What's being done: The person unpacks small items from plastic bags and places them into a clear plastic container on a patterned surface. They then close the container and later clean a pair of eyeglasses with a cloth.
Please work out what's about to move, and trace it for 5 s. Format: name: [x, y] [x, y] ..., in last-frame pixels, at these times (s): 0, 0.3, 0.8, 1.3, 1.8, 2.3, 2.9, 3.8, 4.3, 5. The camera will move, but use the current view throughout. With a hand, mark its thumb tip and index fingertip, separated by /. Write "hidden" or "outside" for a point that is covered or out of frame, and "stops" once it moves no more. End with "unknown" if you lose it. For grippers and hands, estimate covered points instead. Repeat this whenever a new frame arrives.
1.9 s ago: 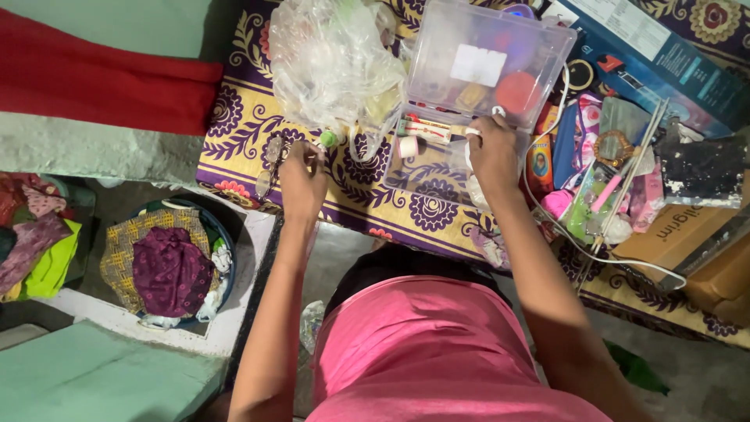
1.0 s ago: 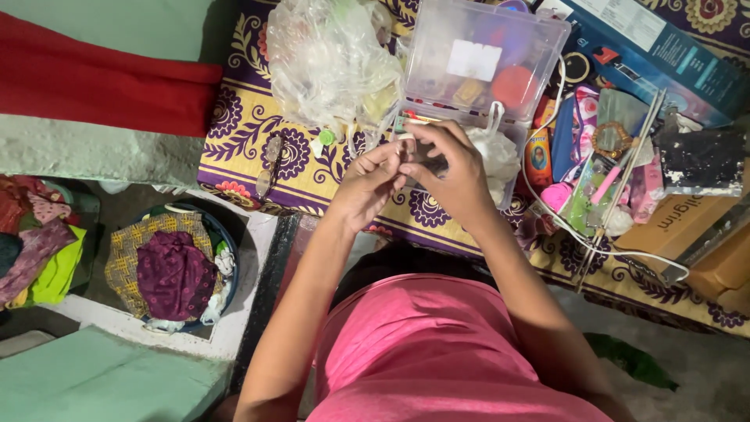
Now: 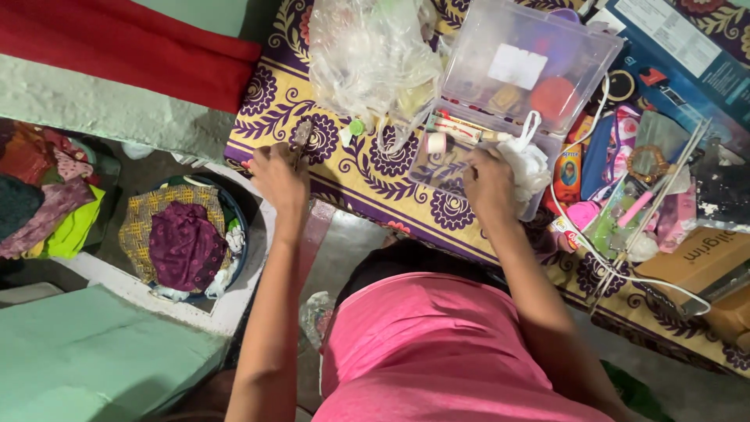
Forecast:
thin-framed eyeglasses: [298, 143] [293, 146] [333, 137] [433, 189] [438, 187] [444, 185] [460, 191] [471, 194] [481, 191] [468, 164]
pink patterned cloth: [540, 243] [540, 243] [514, 239] [478, 202] [421, 175] [511, 168] [519, 187] [489, 202] [476, 201] [499, 233]
left hand: [303, 159]/[285, 146] [304, 155]/[296, 154] [352, 147]/[338, 142] [429, 199]/[427, 168] [451, 220]/[448, 185] [455, 198]/[442, 185] [464, 200]/[453, 209] [458, 204]/[470, 197] [454, 204]/[464, 202] [453, 163]/[463, 160]
right hand: [468, 169]/[468, 160] [453, 177]/[452, 170] [502, 237]/[524, 223] [499, 171]/[485, 172] [431, 171]/[418, 150] [529, 128]/[520, 142] [525, 157]/[529, 161] [485, 203]/[476, 187] [487, 210]/[458, 201] [473, 209]/[470, 199]

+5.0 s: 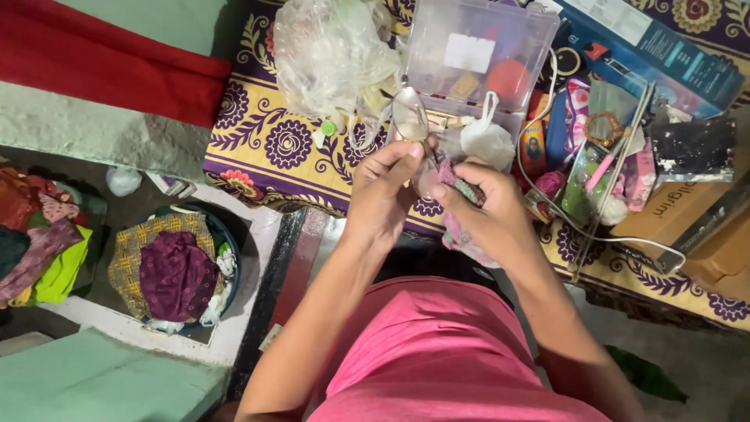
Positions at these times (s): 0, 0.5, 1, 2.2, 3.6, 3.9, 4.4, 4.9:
thin-framed eyeglasses: [418, 141] [416, 164] [401, 161] [428, 170] [427, 174] [422, 169] [422, 155] [447, 139]
pink patterned cloth: [459, 205] [477, 189] [444, 206] [475, 184] [417, 206] [431, 189] [477, 227] [490, 171]
left hand: [415, 153]/[423, 149] [429, 166]/[430, 151] [415, 162]/[409, 154] [450, 176]/[441, 161] [438, 190]/[431, 165] [429, 189]/[426, 150] [427, 164]/[433, 147] [428, 162]/[431, 137]
right hand: [437, 190]/[435, 183] [455, 169]/[449, 161] [458, 208]/[441, 171] [487, 211]/[463, 176] [423, 235]/[416, 210] [424, 229]/[416, 200] [482, 212]/[487, 200] [475, 165]/[485, 155]

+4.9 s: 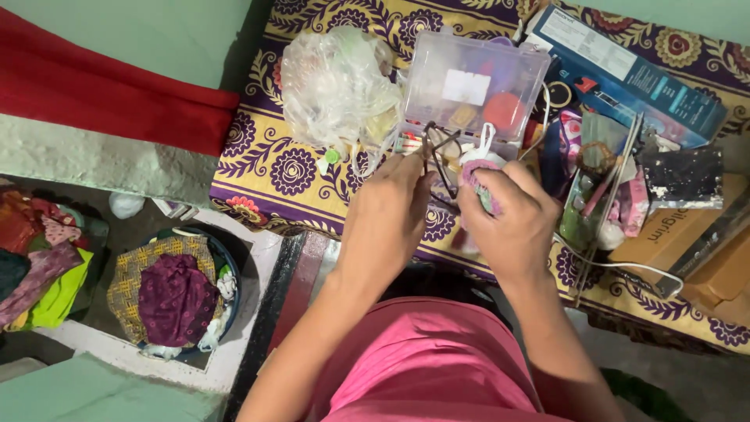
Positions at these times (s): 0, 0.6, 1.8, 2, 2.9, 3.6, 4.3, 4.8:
thin-framed eyeglasses: [438, 158] [427, 158] [411, 163] [421, 170] [415, 184] stops
pink patterned cloth: [480, 188] [460, 228] [428, 250] [433, 189] [427, 197] [440, 204] [451, 210] [433, 188]
left hand: [422, 180]/[423, 157] [397, 116]/[413, 124] [390, 154]/[413, 165] [406, 168]/[421, 195] [402, 180]/[410, 208] [399, 179]/[417, 193] [398, 180]/[423, 181] [397, 171]/[410, 198]
right hand: [466, 182]/[474, 173] [451, 193]/[453, 182] [435, 230]/[428, 222] [454, 207]/[431, 188] [444, 209]/[427, 194] [454, 198]/[431, 186] [461, 194]/[439, 178] [445, 202]/[422, 188]

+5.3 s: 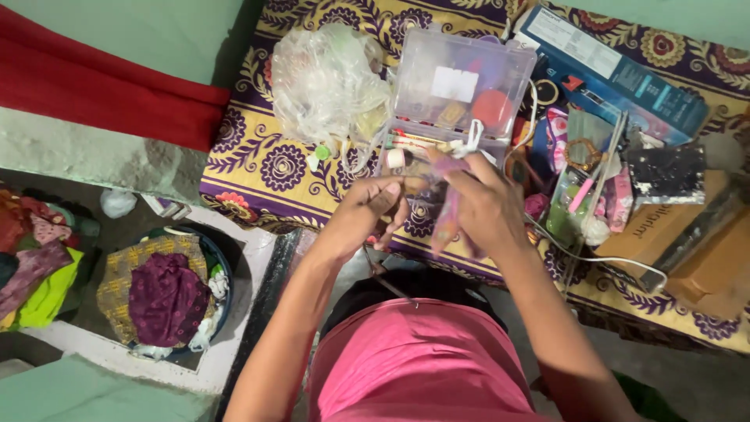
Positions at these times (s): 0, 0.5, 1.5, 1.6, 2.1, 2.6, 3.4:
thin-framed eyeglasses: [416, 184] [412, 168] [394, 166] [390, 157] [385, 153] [393, 151] [411, 166]
pink patterned cloth: [448, 199] [457, 198] [419, 199] [404, 198] [407, 195] [404, 198] [416, 214]
left hand: [395, 182]/[422, 187] [376, 158]/[409, 155] [377, 148]/[428, 141] [364, 148]/[416, 139] [366, 153]/[399, 134] [362, 151]/[406, 131] [385, 153]/[429, 144]
right hand: [436, 219]/[435, 181] [462, 212]/[450, 200] [423, 231]/[404, 195] [426, 231]/[394, 203] [410, 212]/[403, 197] [424, 221]/[396, 207] [438, 231]/[400, 214]

